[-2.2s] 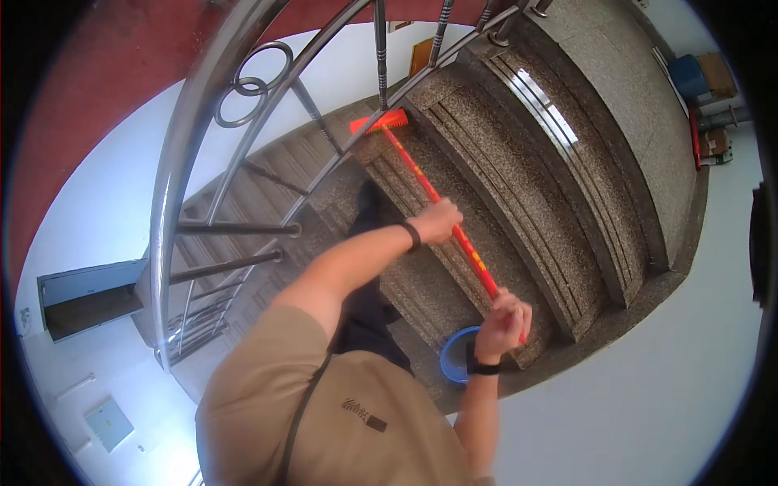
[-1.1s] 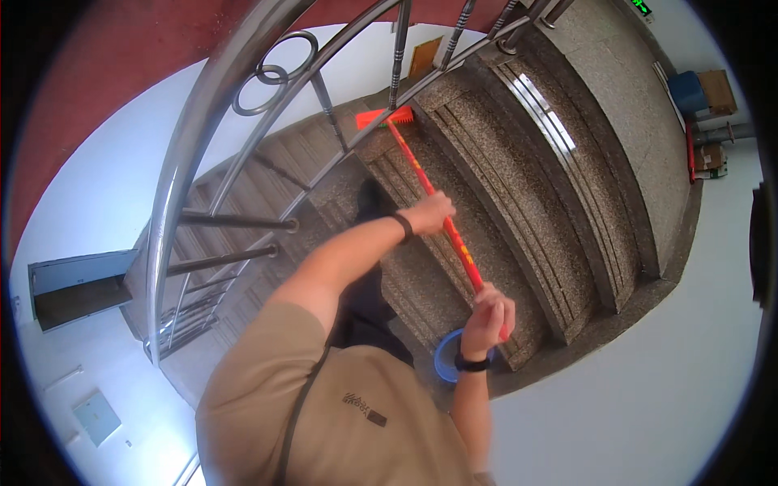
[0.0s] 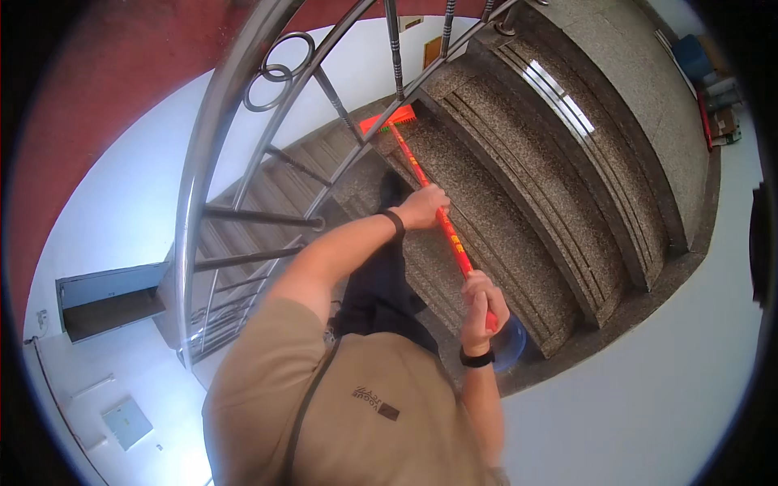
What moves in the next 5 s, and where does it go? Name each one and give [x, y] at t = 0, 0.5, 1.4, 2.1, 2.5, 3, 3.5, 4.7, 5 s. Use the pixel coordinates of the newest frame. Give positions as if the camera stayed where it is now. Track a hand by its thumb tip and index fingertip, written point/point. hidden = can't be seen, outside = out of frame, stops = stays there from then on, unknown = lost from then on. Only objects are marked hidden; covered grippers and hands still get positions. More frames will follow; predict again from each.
red long-handled scrub brush: [424, 182] [447, 234] [438, 234] [432, 220] [438, 224] [449, 215] [464, 232] [456, 241] [460, 254]
left hand: [444, 214]/[440, 213] [473, 273]/[465, 272] [462, 269]/[453, 268] [455, 253]/[447, 251] [459, 262]/[454, 260] [457, 246]/[451, 242] [469, 266]/[463, 261] [450, 235]/[443, 230] [456, 276]/[453, 271]
right hand: [482, 290]/[472, 296] [516, 370]/[504, 376] [500, 367]/[492, 371] [499, 343]/[489, 345] [501, 354]/[491, 357] [496, 334]/[486, 337] [500, 361]/[493, 363] [478, 325]/[469, 324] [493, 375]/[484, 375]

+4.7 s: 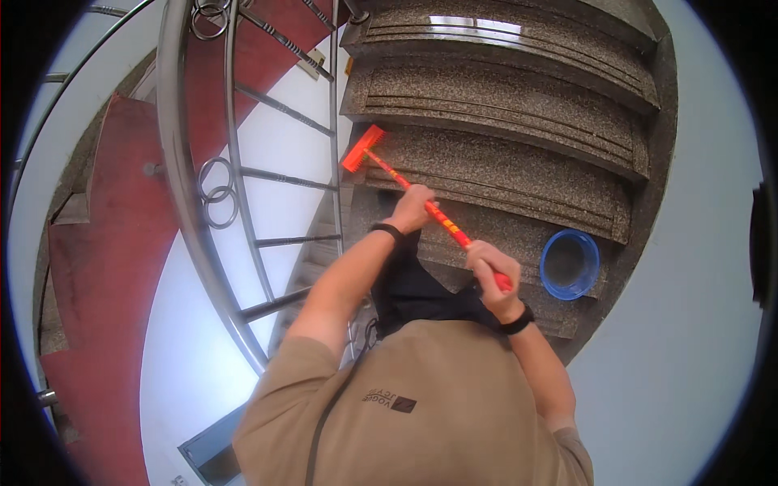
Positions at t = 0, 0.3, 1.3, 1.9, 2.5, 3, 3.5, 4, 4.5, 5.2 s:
red long-handled scrub brush: [430, 208] [440, 215] [465, 240] [407, 209] [355, 220] [344, 194] [340, 231] [359, 196] [357, 229] [361, 249]
left hand: [437, 206]/[428, 206] [468, 234]/[463, 232] [482, 264]/[481, 259] [440, 237]/[437, 233] [412, 262]/[400, 258] [403, 222]/[396, 218] [411, 269]/[405, 262] [414, 228]/[409, 222] [415, 253]/[409, 245] [419, 272]/[410, 263]
right hand: [481, 263]/[474, 268] [533, 299]/[526, 305] [549, 345]/[542, 349] [470, 315]/[463, 319] [344, 363]/[332, 360] [325, 309]/[313, 304] [301, 374]/[283, 374] [326, 304]/[319, 300] [319, 344]/[317, 340] [327, 378]/[319, 371]

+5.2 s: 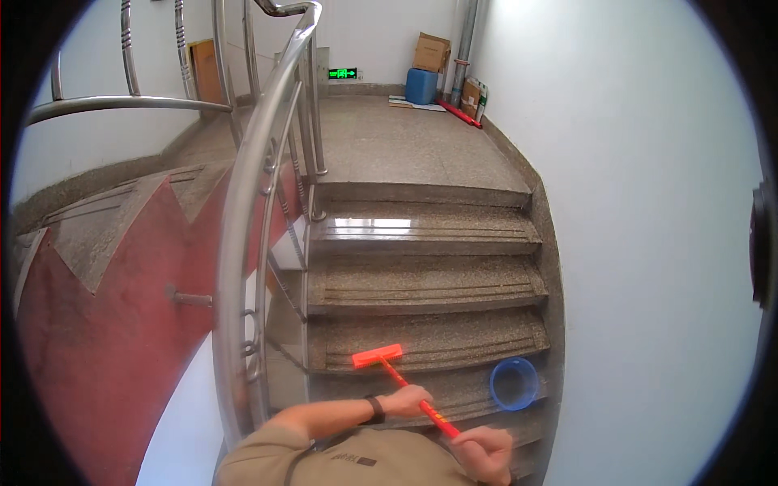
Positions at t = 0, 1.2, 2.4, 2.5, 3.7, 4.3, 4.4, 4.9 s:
red long-handled scrub brush: [406, 386] [416, 384] [425, 391] [424, 391] [390, 363] [383, 379] [372, 369] [373, 382]
left hand: [428, 410]/[419, 406] [436, 415]/[431, 413] [441, 419]/[437, 416] [442, 419]/[437, 417] [413, 393]/[408, 390] [415, 408]/[409, 406] [401, 399]/[396, 396] [404, 411]/[399, 408]
right hand: [467, 439]/[456, 441] [482, 456]/[474, 455] [498, 460]/[491, 461] [496, 461]/[490, 462] [432, 435]/[425, 437] [446, 456]/[437, 457] [425, 446]/[418, 447] [448, 456]/[439, 457]

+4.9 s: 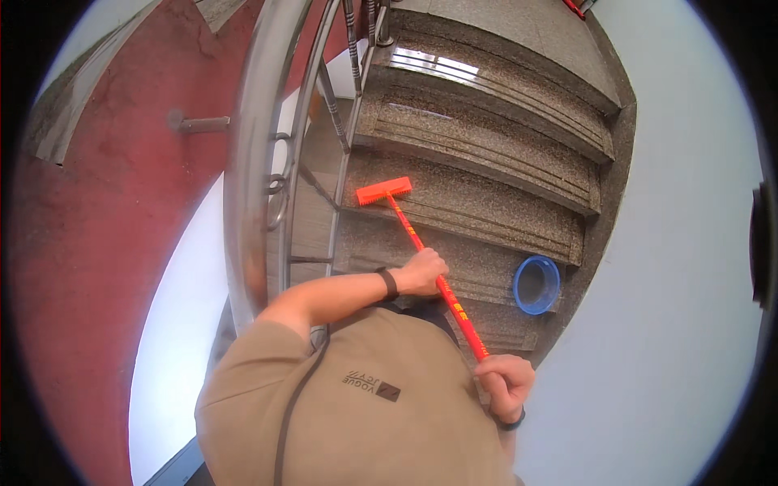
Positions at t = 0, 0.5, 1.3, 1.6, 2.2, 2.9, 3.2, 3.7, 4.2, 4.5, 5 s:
red long-handled scrub brush: [419, 245] [404, 220] [421, 228] [448, 264] [460, 231] [500, 287] [504, 261] [520, 285] [535, 280] [530, 265] [539, 292]
left hand: [437, 283]/[433, 278] [421, 258]/[416, 252] [427, 267]/[424, 262] [448, 305]/[443, 301] [444, 271]/[442, 265] [470, 325]/[468, 319] [468, 290]/[467, 284] [479, 311]/[477, 303] [488, 299]/[487, 289] [484, 277]/[483, 268] [491, 304]/[489, 297]
right hand: [486, 373]/[477, 372] [454, 334]/[446, 334] [452, 355]/[446, 351] [483, 406]/[480, 400] [462, 356]/[457, 350] [499, 423]/[501, 418] [493, 376]/[493, 371] [518, 402]/[523, 397] [531, 385]/[535, 381] [530, 358]/[531, 355] [539, 390]/[540, 388]

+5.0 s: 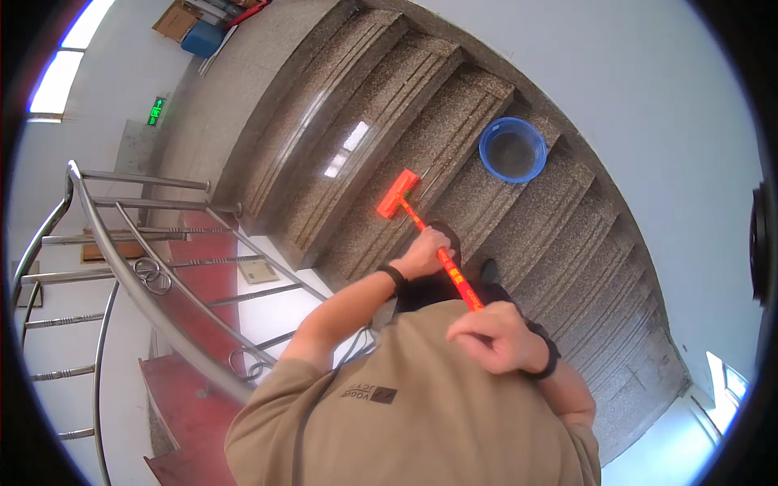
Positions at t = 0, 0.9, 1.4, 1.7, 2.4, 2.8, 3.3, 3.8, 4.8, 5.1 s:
red long-handled scrub brush: [423, 227] [449, 241] [419, 202] [446, 230] [426, 203] [462, 231] [428, 205] [473, 234] [464, 220] [442, 203]
left hand: [450, 254]/[440, 255] [478, 269]/[465, 268] [445, 227]/[436, 226] [472, 260]/[465, 258] [447, 229]/[441, 227] [485, 260]/[480, 256] [447, 232]/[439, 229] [490, 262]/[488, 259] [484, 249]/[480, 245] [463, 230]/[458, 227]
right hand: [461, 337]/[453, 338] [500, 369]/[487, 369] [465, 282]/[457, 283] [505, 337]/[496, 338] [474, 287]/[467, 287] [536, 333]/[527, 334] [475, 290]/[466, 290] [548, 338]/[540, 338] [524, 321]/[515, 321] [489, 295]/[481, 295]

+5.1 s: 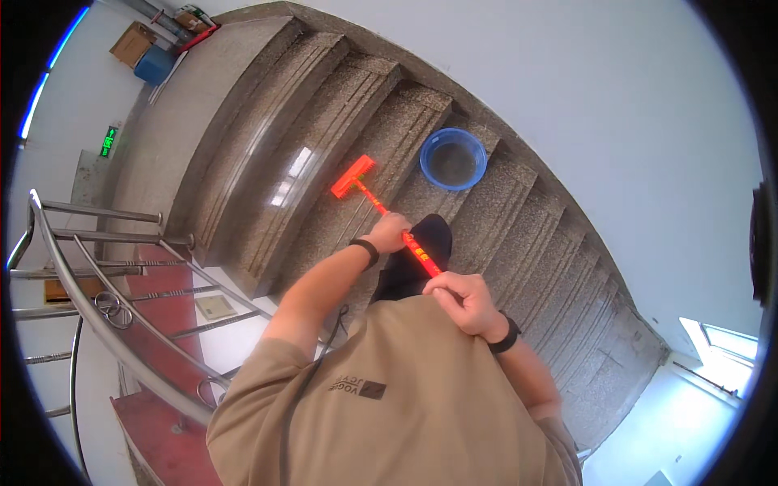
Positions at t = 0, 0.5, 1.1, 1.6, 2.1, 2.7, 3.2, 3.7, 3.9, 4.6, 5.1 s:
red long-handled scrub brush: [385, 213] [417, 216] [408, 167] [431, 158] [424, 143] [414, 122] [460, 135] [426, 117] [428, 115] [425, 114] [454, 122]
left hand: [410, 239]/[405, 236] [448, 248]/[444, 248] [435, 208]/[431, 204] [458, 201]/[452, 200] [453, 189]/[448, 185] [446, 165]/[442, 162] [498, 177]/[492, 175] [458, 157]/[453, 155] [461, 154]/[456, 152] [461, 153]/[455, 152] [494, 159]/[487, 159]
right hand: [440, 291]/[433, 293] [509, 300]/[499, 301] [497, 218]/[490, 218] [532, 210]/[524, 211] [524, 182]/[516, 180] [506, 143]/[497, 144] [590, 155]/[584, 154] [524, 140]/[516, 143] [529, 136]/[521, 136] [525, 138]/[518, 139] [577, 131]/[571, 133]

